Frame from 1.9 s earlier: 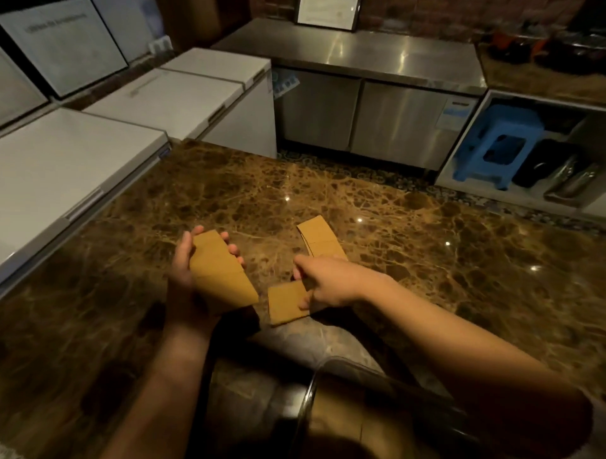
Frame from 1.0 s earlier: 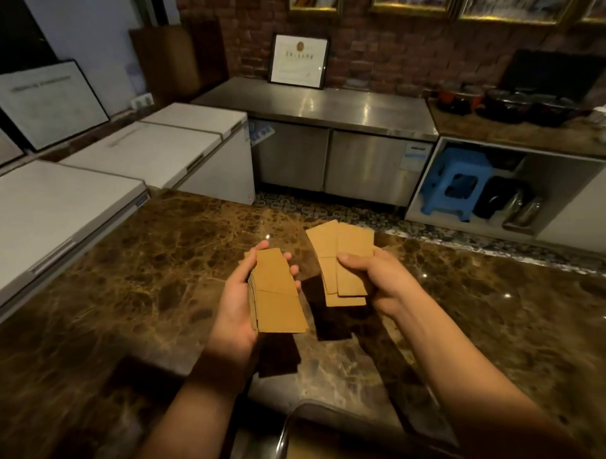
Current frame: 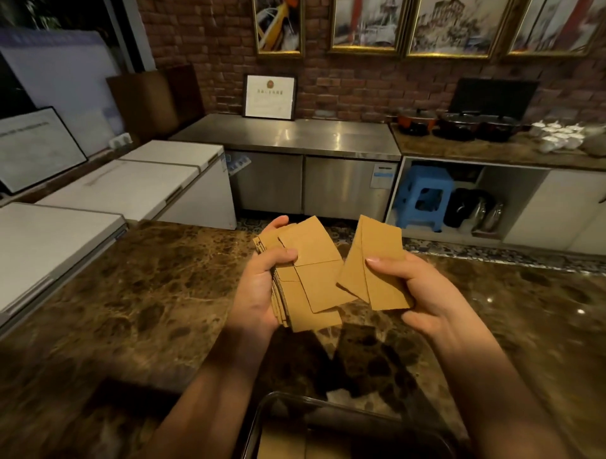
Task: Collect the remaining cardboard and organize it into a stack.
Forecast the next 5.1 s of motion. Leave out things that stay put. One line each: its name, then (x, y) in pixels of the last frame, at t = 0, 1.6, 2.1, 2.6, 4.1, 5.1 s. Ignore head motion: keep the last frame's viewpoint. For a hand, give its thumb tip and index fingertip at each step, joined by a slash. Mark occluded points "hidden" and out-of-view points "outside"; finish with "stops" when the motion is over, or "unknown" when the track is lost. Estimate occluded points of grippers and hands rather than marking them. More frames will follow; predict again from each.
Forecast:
stack of brown cardboard pieces: (301, 279) (322, 314) (338, 308) (349, 306) (374, 315) (372, 317)
small bunch of brown cardboard pieces: (376, 265) (336, 295) hidden hidden hidden hidden
left hand: (300, 256)/(293, 221) (322, 249)/(345, 255) unknown
right hand: (367, 263)/(361, 249) (342, 276)/(327, 262) (322, 259)/(331, 222) (347, 241)/(369, 223) (395, 300)/(399, 293) (394, 300)/(393, 292)

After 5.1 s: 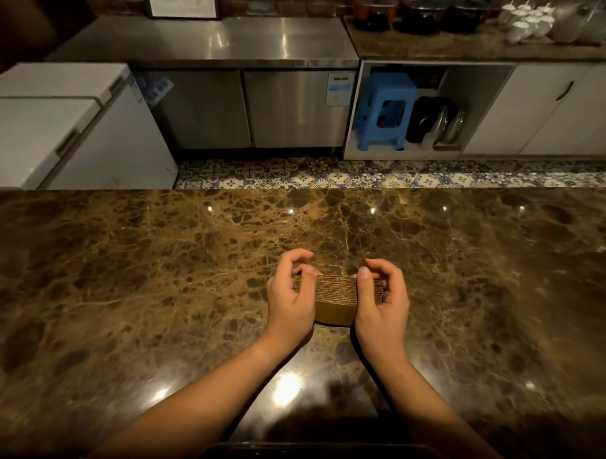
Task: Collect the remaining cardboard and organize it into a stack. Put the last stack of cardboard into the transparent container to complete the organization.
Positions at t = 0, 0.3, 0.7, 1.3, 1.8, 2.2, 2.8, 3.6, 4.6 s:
stack of brown cardboard pieces: (336, 298) (334, 303) (335, 302) (334, 305) (326, 302) (338, 253) hidden outside outside
left hand: (308, 263)/(315, 252) (310, 268)/(316, 251) (286, 254)/(296, 234) (304, 266)/(310, 249) (302, 268)/(312, 259) (342, 294)/(291, 187) unknown
right hand: (363, 269)/(362, 260) (359, 269)/(360, 259) (391, 271)/(371, 247) (377, 268)/(351, 254) (325, 325)/(323, 280) (334, 293)/(343, 240) unknown

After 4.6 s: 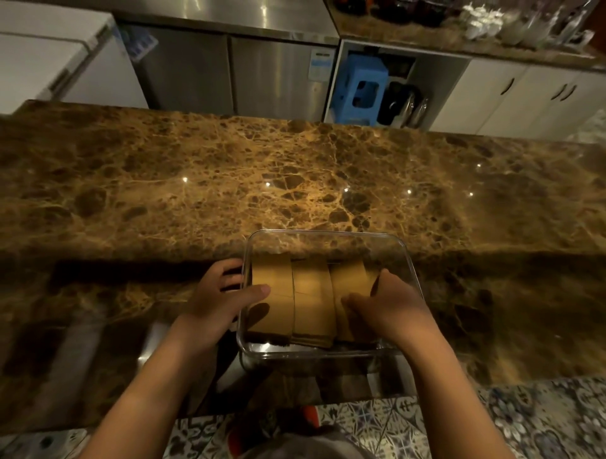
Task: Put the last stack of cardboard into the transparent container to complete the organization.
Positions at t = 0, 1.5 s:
left hand: (266, 287)/(251, 262) (251, 273)/(254, 263)
right hand: (346, 291)/(373, 282) (340, 277)/(370, 258)

